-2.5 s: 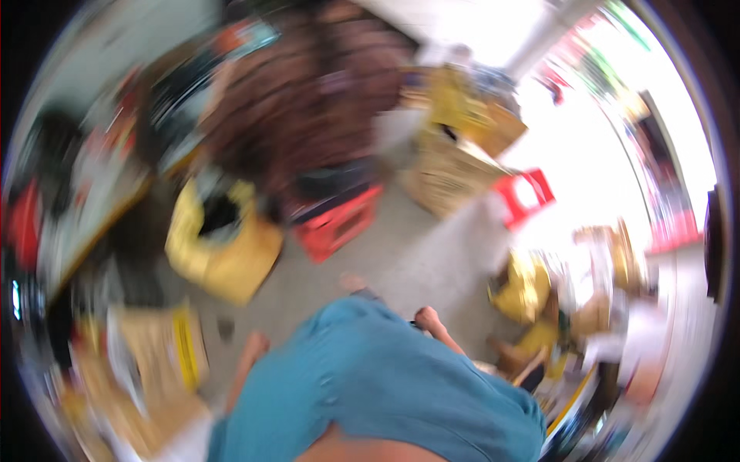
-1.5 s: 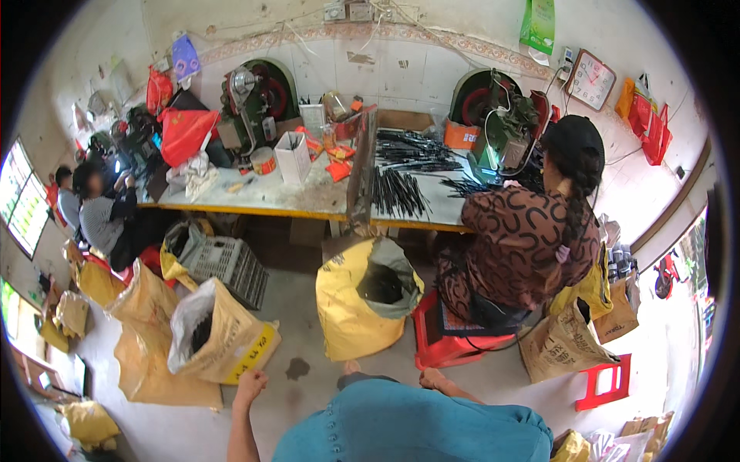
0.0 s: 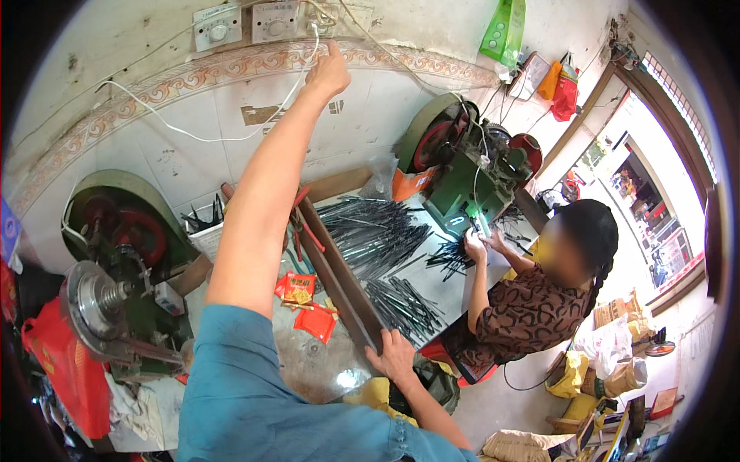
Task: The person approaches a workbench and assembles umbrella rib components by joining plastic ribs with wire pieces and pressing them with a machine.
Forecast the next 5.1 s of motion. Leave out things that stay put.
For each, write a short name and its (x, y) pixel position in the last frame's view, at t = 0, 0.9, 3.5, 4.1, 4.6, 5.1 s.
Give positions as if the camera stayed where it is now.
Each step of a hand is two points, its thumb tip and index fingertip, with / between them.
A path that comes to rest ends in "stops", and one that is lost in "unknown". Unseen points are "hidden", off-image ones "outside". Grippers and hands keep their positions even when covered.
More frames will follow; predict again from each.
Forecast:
left hand: (344, 75)/(329, 46) (335, 56)/(324, 26) (474, 403)/(473, 392) (633, 364)/(645, 352) (560, 360)/(567, 353) (552, 355)/(556, 353)
right hand: (369, 347)/(385, 332) (372, 354)/(388, 341) outside (517, 460)/outside outside (530, 454)/(530, 453)

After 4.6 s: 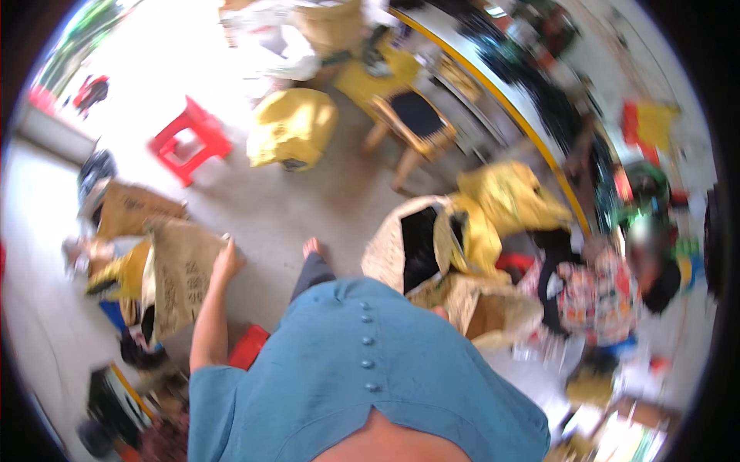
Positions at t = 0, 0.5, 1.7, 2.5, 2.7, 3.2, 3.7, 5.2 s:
left hand: (243, 262)/(231, 235) (240, 254)/(238, 230) (273, 207)/(276, 191) (317, 179)/(315, 183) (342, 130)/(337, 133) (434, 79)/(427, 67) (473, 88)/(471, 66) (479, 88)/(488, 70)
right hand: (423, 314)/(425, 317) (406, 298)/(404, 301) (429, 251)/(429, 254) (476, 194)/(477, 195) (501, 150)/(502, 151) (511, 128)/(513, 124) (509, 126)/(513, 119) (491, 94)/(499, 88)

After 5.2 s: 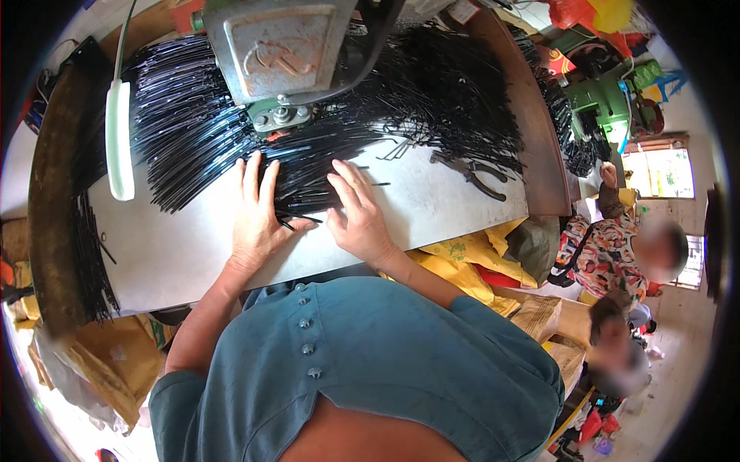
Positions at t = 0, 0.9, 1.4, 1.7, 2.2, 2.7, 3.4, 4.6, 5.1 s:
short black umbrella rib: hidden hidden hidden hidden (251, 143) (262, 125) (261, 122) (266, 121) (300, 142)
thin black wire piece: hidden hidden hidden (389, 106) (382, 107) (345, 112) (308, 121) (297, 114) (291, 114)
left hand: (311, 225)/(274, 162) (315, 193)/(280, 141) (249, 178)/(245, 157) (246, 160)/(244, 154) (252, 153)/(253, 148) (246, 142)/(249, 130) (249, 140)/(250, 130) (253, 135)/(255, 124) (295, 162)/(291, 151)
right hand: (337, 209)/(335, 176) (345, 154)/(342, 133) (387, 134)/(382, 128) (408, 125)/(403, 126) (397, 117)/(402, 117) (358, 127)/(359, 121) (319, 128)/(320, 124) (299, 121)/(301, 125) (295, 119)/(295, 130)

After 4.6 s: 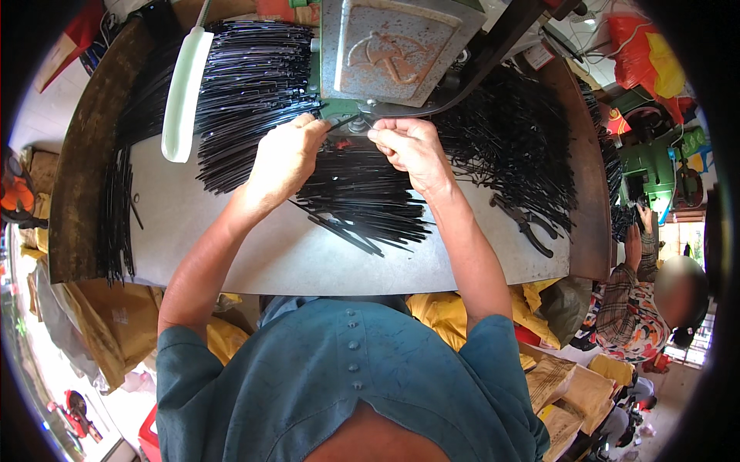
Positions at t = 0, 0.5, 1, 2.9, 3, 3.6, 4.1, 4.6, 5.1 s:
short black umbrella rib: (338, 125) (370, 155) (415, 138) hidden hidden hidden (427, 135) (421, 135) (419, 133)
thin black wire piece: (372, 125) (366, 124) (404, 126) hidden hidden hidden hidden hidden hidden
long black folding umbrella rib: hidden hidden (262, 134) hidden hidden hidden (324, 124) stops
left hand: (321, 135)/(326, 124) (361, 174)/(359, 161) (272, 145)/(271, 134) (328, 141)/(337, 135) (342, 142)/(342, 137) (361, 136)/(349, 134) (312, 139)/(321, 121) (315, 143)/(325, 124) (317, 142)/(326, 124)
right hand: (373, 133)/(374, 137) (369, 130)/(366, 141) (412, 123)/(403, 127) (406, 127)/(393, 122) (410, 129)/(399, 123) (419, 122)/(405, 117) (401, 123)/(401, 122) (396, 123)/(394, 123) unknown

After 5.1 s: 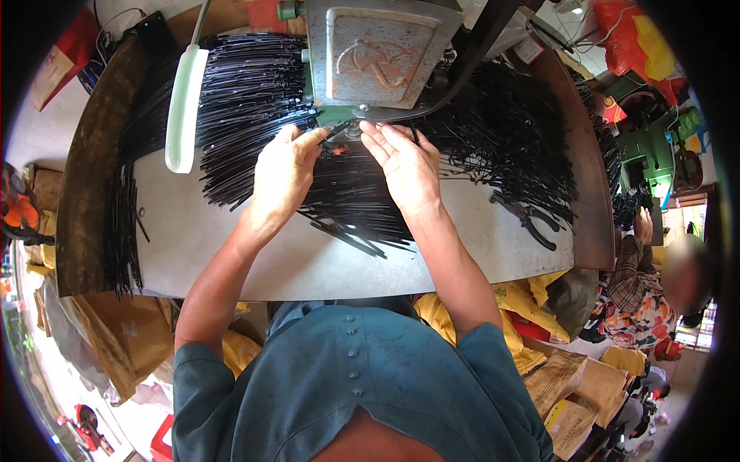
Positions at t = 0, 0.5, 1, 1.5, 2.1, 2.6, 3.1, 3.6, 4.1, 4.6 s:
short black umbrella rib: (417, 136) (414, 135) (413, 132) (365, 163) hidden hidden hidden hidden hidden hidden
long black folding umbrella rib: (326, 135) (324, 136) (325, 131) (346, 208) (353, 123) (350, 119) (354, 120) (347, 121) (345, 120) (333, 127)
left hand: (317, 150)/(325, 132) (319, 147)/(325, 130) (313, 148)/(325, 127) (352, 188)/(352, 200) (348, 159)/(350, 163) (323, 114)/(331, 123) (324, 116)/(333, 125) (318, 119)/(329, 129) (319, 118)/(329, 127) (308, 121)/(317, 126)

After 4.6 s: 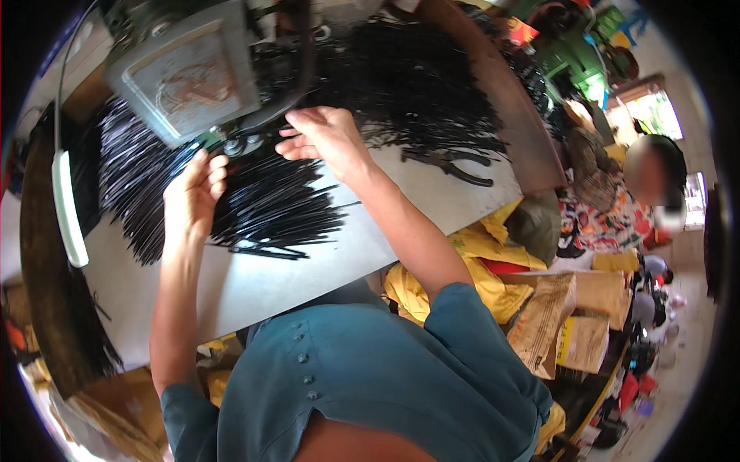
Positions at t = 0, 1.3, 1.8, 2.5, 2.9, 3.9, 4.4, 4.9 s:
short black umbrella rib: hidden (221, 173) (221, 170) (217, 169) (221, 164) (221, 161) (223, 159) (217, 200)
long black folding umbrella rib: (225, 148) (218, 224) (217, 223) (215, 224) (222, 216) (216, 221) (231, 219) (214, 234)
left hand: (201, 152)/(212, 153) (236, 161)/(236, 158) (239, 161)/(236, 155) (236, 166)/(232, 176) (240, 155)/(238, 165) (240, 158)/(239, 166) (243, 149)/(231, 156) (225, 155)/(216, 164)
right hand: (299, 114)/(294, 120) (256, 143)/(259, 151) (253, 141)/(256, 151) (250, 149)/(253, 155) (245, 142)/(247, 154) (245, 144)/(247, 155) (246, 138)/(250, 152) (350, 107)/(345, 110)

